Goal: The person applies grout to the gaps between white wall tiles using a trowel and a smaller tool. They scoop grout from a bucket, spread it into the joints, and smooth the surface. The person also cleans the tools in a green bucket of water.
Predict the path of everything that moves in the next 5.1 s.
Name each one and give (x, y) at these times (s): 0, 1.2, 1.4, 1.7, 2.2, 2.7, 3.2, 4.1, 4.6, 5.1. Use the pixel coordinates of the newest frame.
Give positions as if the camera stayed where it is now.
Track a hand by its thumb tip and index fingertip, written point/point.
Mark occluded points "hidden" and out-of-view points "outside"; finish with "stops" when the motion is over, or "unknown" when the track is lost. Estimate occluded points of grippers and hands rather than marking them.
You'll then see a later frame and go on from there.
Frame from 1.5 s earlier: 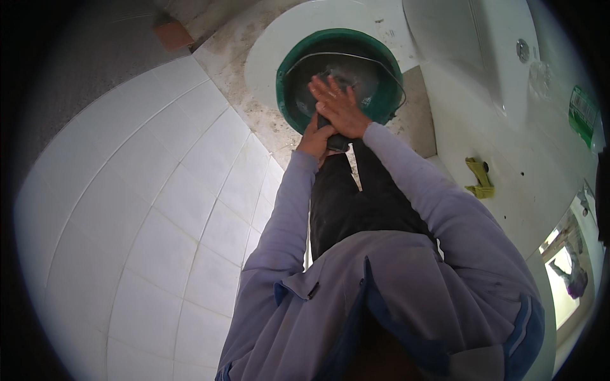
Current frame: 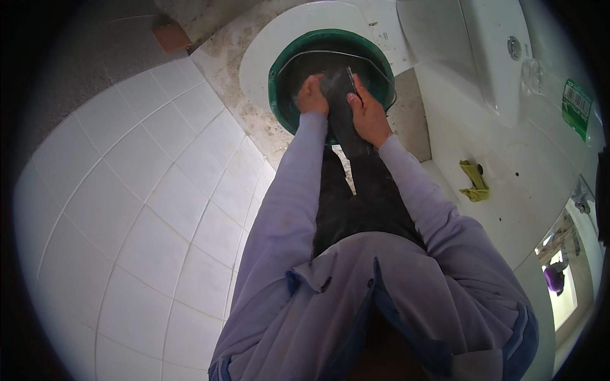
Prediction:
black rubber grout float: (346, 112) (330, 114) (336, 117) (332, 116) (330, 104) (342, 119) (330, 102) (325, 106) (324, 125) (328, 135)
left hand: (318, 76)/(318, 77) (312, 88)/(316, 93) (313, 89)/(319, 95) (321, 90)/(332, 91) (321, 71)/(314, 68) (323, 66)/(325, 71) (316, 101)/(314, 99) (309, 103)/(333, 108) (299, 124)/(341, 129) (299, 138)/(346, 141)
right hand: (351, 96)/(356, 78) (325, 95)/(325, 82) (324, 68)/(326, 68) (329, 99)/(333, 81) (333, 81)/(344, 69) (343, 93)/(349, 75) (337, 83)/(346, 65) (331, 75)/(338, 59) (328, 84)/(320, 68) (335, 90)/(331, 81)

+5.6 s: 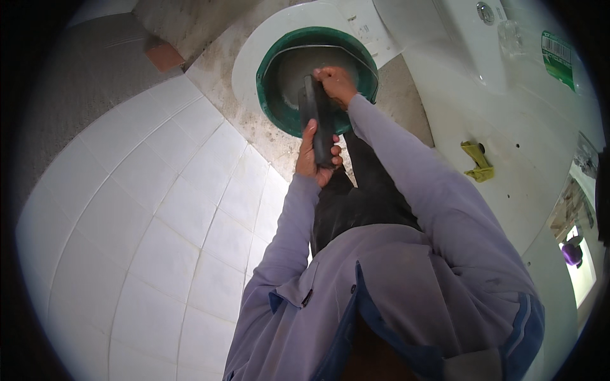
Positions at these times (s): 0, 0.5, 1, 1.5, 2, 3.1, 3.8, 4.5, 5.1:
black rubber grout float: (318, 118) (316, 87) (318, 90) (340, 87) (344, 75) (311, 107) (345, 69) (344, 63) (332, 63)
left hand: (309, 122)/(332, 123) (321, 84)/(309, 85) (330, 91)/(301, 87) (274, 128)/(273, 114) (287, 131)/(276, 108) (321, 172)/(308, 136) (296, 132)/(269, 94) (316, 71)/(322, 73) (315, 70)/(327, 61)
right hand: (314, 71)/(315, 75) (325, 75)/(326, 73) (330, 82)/(330, 71) (350, 74)/(343, 68) (361, 72)/(349, 68) (343, 101)/(324, 82) (368, 84)/(356, 54) (343, 81)/(342, 61) (326, 73)/(325, 62)

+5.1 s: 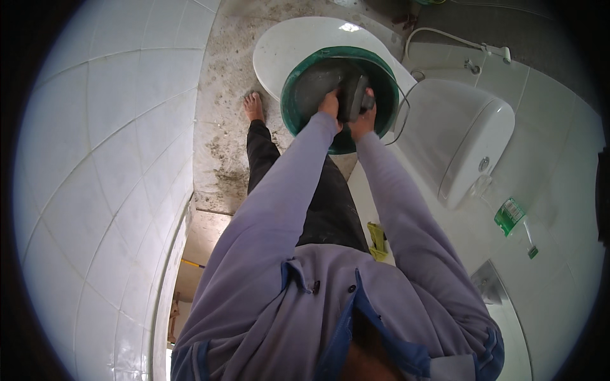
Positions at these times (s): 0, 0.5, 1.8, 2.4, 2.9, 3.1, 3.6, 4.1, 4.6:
black rubber grout float: (352, 96) (345, 103) (322, 116) (333, 115) (362, 111) (360, 113) (344, 109) (343, 123) (370, 104)
left hand: (332, 87)/(342, 90) (340, 77)/(352, 85) (313, 80)/(306, 82) (328, 72)/(325, 71) (358, 103)/(316, 85) (333, 78)/(319, 67) (359, 116)/(355, 99) (332, 85)/(348, 91) (320, 68)/(324, 73)
right hand: (347, 99)/(355, 92) (341, 106)/(351, 94) (337, 125)/(347, 96) (347, 124)/(359, 102) (377, 113)/(366, 111) (380, 116)/(367, 115) (355, 106)/(348, 105) (354, 110)/(352, 101) (391, 115)/(400, 97)

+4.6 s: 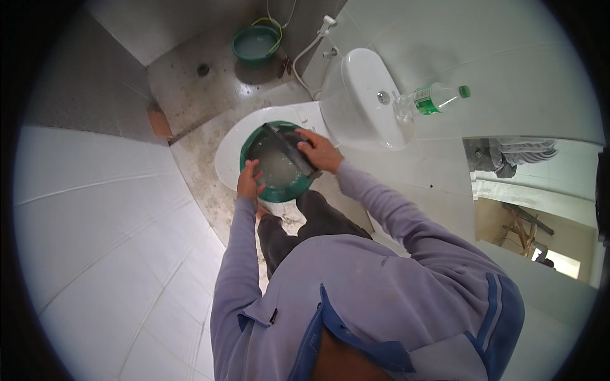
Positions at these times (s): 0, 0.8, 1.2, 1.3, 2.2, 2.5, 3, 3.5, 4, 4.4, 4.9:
black rubber grout float: (292, 150) (395, 66) (396, 69) (397, 71) (259, 78) (219, 89) stops
left hand: (247, 160)/(255, 158) (204, 248)/(209, 246) (205, 256)/(209, 254) (208, 256)/(212, 254) (309, 284)/(310, 277) (334, 296)/(333, 292) (318, 313)/(316, 310) (236, 285)/(231, 282) (207, 258)/(208, 253) (192, 213)/(185, 207) (210, 183)/(200, 178)
right hand: (299, 145)/(298, 130) (387, 64)/(406, 76) (384, 67)/(408, 81) (384, 68)/(411, 82) (284, 81)/(270, 70) (298, 73)/(291, 59) (303, 133)/(302, 140) (305, 122)/(303, 125) (317, 114)/(316, 115) (282, 71)/(283, 68) (237, 82)/(239, 84)

